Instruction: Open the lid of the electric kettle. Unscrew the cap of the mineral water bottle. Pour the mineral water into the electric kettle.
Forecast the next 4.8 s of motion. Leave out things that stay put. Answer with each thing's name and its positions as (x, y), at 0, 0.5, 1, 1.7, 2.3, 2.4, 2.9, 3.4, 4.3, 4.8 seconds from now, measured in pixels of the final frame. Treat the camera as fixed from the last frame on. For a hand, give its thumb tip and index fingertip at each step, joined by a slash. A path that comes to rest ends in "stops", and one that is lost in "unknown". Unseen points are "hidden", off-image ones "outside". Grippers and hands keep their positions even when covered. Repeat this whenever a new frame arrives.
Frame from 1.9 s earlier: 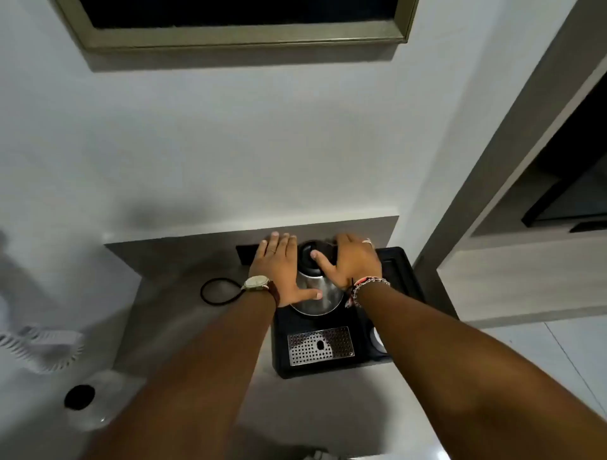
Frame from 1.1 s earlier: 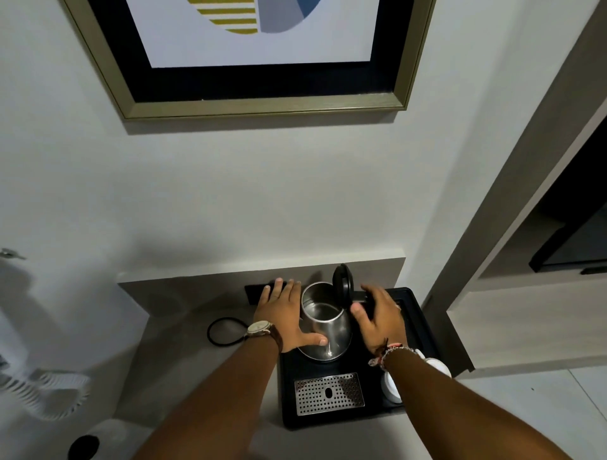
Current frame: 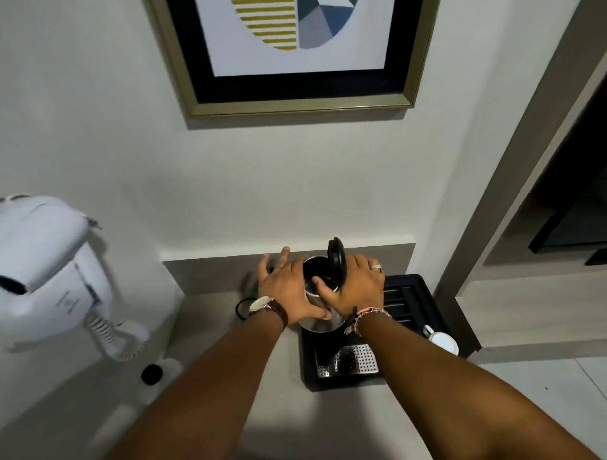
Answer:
steel electric kettle with black lid: (322, 296) (268, 389) (268, 404) (262, 408) stops
clear plastic water bottle: (163, 379) (163, 379) (163, 379) (172, 410) (169, 411) (166, 412) (164, 414) (164, 414) (214, 415) (213, 414)
black bottle cap: (152, 375) (152, 375) (152, 375) (154, 377) (155, 379) (154, 376) (242, 459) stops
left hand: (335, 313)/(308, 259) (274, 420)/(254, 340) (271, 435)/(256, 360) (163, 385)/(164, 347) (165, 381)/(151, 370) (167, 378)/(152, 367) outside/(241, 447) outside/(210, 445) (214, 448)/(203, 401) (202, 449)/(199, 410)
right hand: (317, 277)/(342, 269) (257, 374)/(295, 354) (258, 392)/(294, 379) (254, 407)/(299, 368) (254, 407)/(300, 369) (253, 407)/(299, 369) (262, 409)/(306, 373) (259, 404)/(300, 368) stops

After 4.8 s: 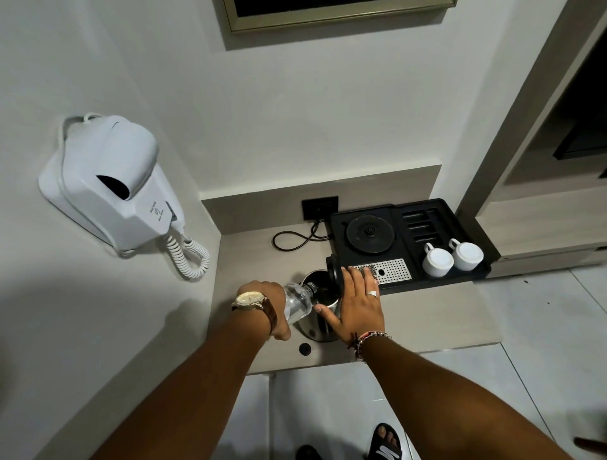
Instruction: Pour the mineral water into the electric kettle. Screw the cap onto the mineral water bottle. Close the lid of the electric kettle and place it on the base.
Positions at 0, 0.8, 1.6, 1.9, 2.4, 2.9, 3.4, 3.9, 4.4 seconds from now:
clear plastic water bottle: (285, 305) (275, 325) (259, 296) stops
black bottle cap: (304, 349) (304, 349) (304, 349) (303, 348) (294, 343) (250, 278) stops
left hand: (281, 330)/(271, 305) (293, 328)/(277, 299) (288, 350)/(260, 329) (307, 351)/(295, 339) (301, 343)/(291, 339) (257, 278)/(252, 268) (257, 281)/(256, 268) (332, 307)/(340, 259) (319, 328)/(315, 269)
right hand: (317, 301)/(346, 273) (317, 302)/(345, 276) (318, 302)/(347, 275) (319, 302)/(347, 273) (318, 303)/(347, 274) (318, 302)/(347, 271) (318, 301)/(346, 272) (324, 308)/(346, 269) (328, 315)/(347, 268)

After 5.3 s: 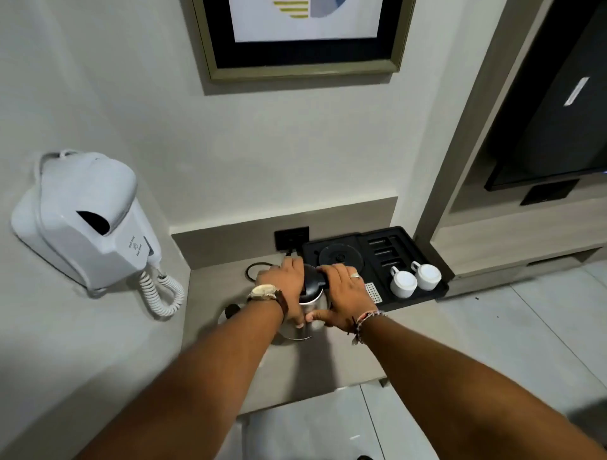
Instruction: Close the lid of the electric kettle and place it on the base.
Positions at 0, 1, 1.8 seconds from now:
steel electric kettle with black lid: (307, 302) (346, 244) (345, 249)
left hand: (300, 325)/(295, 268) (357, 245)/(345, 214) (355, 253)/(341, 209)
right hand: (302, 316)/(321, 270) (356, 238)/(360, 210) (356, 245)/(358, 212)

